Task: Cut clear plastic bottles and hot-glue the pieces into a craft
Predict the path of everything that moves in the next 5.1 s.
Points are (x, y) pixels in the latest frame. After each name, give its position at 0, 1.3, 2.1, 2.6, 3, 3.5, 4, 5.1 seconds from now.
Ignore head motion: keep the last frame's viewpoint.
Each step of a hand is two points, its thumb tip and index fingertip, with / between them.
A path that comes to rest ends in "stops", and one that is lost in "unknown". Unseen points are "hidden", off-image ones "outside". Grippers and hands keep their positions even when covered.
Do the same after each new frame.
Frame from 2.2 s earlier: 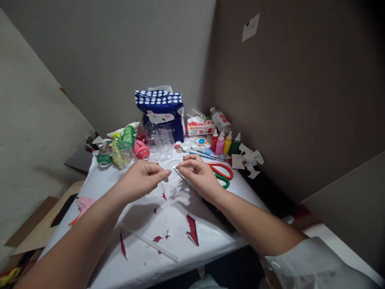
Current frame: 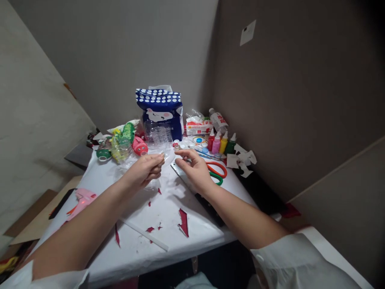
left hand: (169, 156)/(157, 166) (173, 168)/(171, 167) (172, 171)/(161, 175) (168, 165)/(166, 174) (147, 148)/(148, 155) (138, 145)/(138, 133) (150, 148)/(176, 155) (93, 191)/(115, 179)
right hand: (177, 159)/(175, 155) (178, 160)/(180, 162) (178, 159)/(183, 162) (172, 165)/(174, 172) (187, 150)/(189, 157) (190, 152)/(192, 145) (156, 199)/(147, 167) (174, 161)/(177, 169)

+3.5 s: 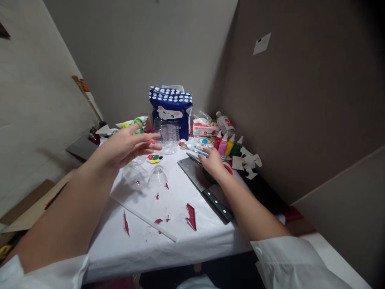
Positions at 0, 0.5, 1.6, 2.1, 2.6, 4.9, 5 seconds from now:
pink hot glue gun: (94, 189) (94, 189) (94, 189) (94, 189) (94, 189) (180, 185) (197, 201)
cut clear plastic bottle piece: (135, 176) (135, 176) (135, 176) (124, 186) (54, 201) hidden (35, 197)
left hand: (156, 137)/(154, 126) (167, 140)/(191, 149) (117, 174)/(133, 166) outside/(37, 241) unknown
right hand: (198, 150)/(200, 144) (171, 189)/(164, 158) (188, 155)/(190, 163) (114, 197)/(121, 171) (57, 222)/(40, 185) (148, 261)/(151, 258) (175, 248)/(171, 252)

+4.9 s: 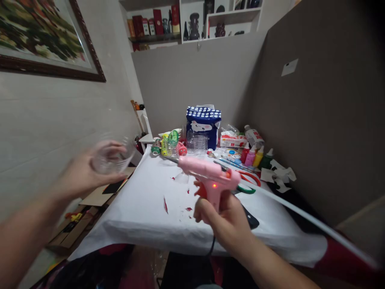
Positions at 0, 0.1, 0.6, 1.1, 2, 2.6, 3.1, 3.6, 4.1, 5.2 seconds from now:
pink hot glue gun: (211, 176) (223, 191) (254, 202) (232, 200) (232, 201) (232, 201) (233, 202) (233, 202) (231, 204) (230, 181)
cut clear plastic bottle piece: hidden (135, 166) (190, 188) (188, 189) (188, 190) (189, 191) (188, 191) (188, 191) (188, 190) (177, 172)
right hand: (195, 201)/(195, 204) (208, 204)/(205, 209) (248, 204)/(233, 203) (228, 198)/(220, 192) (226, 200)/(220, 197) (225, 200)/(219, 193) (225, 200)/(220, 200) (225, 201)/(220, 203) (224, 202)/(220, 203) (233, 182)/(220, 185)

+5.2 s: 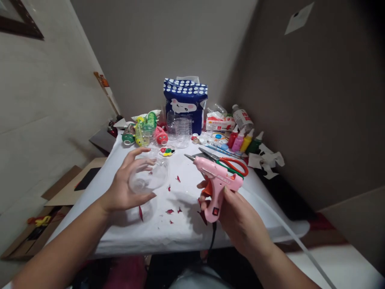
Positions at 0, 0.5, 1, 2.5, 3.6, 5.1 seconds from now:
pink hot glue gun: (218, 177) (200, 178) (177, 174) (183, 184) (164, 172) (219, 183)
cut clear plastic bottle piece: (148, 174) (177, 269) (169, 239) (208, 269) (179, 260) (172, 180)
left hand: (155, 192)/(154, 164) outside/(193, 257) outside/(189, 219) outside/(211, 232) outside/(198, 230) (177, 194)/(175, 170)
right hand: (224, 184)/(206, 187) (204, 195)/(188, 200) (211, 252)/(197, 248) (233, 210)/(225, 215) (213, 231)/(202, 205) (213, 192)/(209, 206)

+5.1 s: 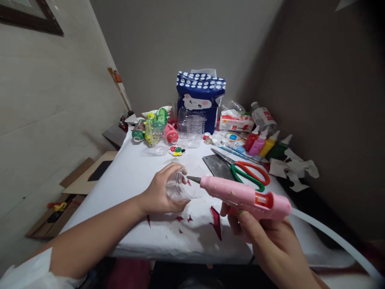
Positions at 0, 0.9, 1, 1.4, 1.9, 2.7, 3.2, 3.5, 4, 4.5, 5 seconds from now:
pink hot glue gun: (244, 197) (238, 199) (238, 199) (237, 200) (237, 199) (236, 200) (238, 205) (239, 208) (241, 212) (245, 217) (248, 216)
right hand: (236, 210)/(229, 223) (232, 212)/(233, 233) (231, 212)/(234, 234) (231, 213)/(229, 231) (231, 211)/(231, 232) (230, 213)/(233, 234) (230, 218)/(238, 242) (232, 223)/(241, 245) (234, 227)/(242, 248) (240, 227)/(230, 240) (238, 229)/(248, 254)

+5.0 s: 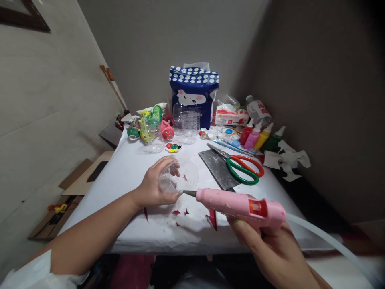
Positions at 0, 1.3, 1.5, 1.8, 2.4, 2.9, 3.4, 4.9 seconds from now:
pink hot glue gun: (239, 206) (248, 202) (248, 201) (246, 204) (248, 201) (248, 198) (248, 193) (249, 191)
right hand: (230, 218)/(239, 241) (239, 214)/(234, 227) (240, 212)/(225, 208) (239, 214)/(226, 212) (240, 212)/(232, 218) (240, 208)/(229, 207) (238, 205)/(232, 214) (239, 201)/(228, 203)

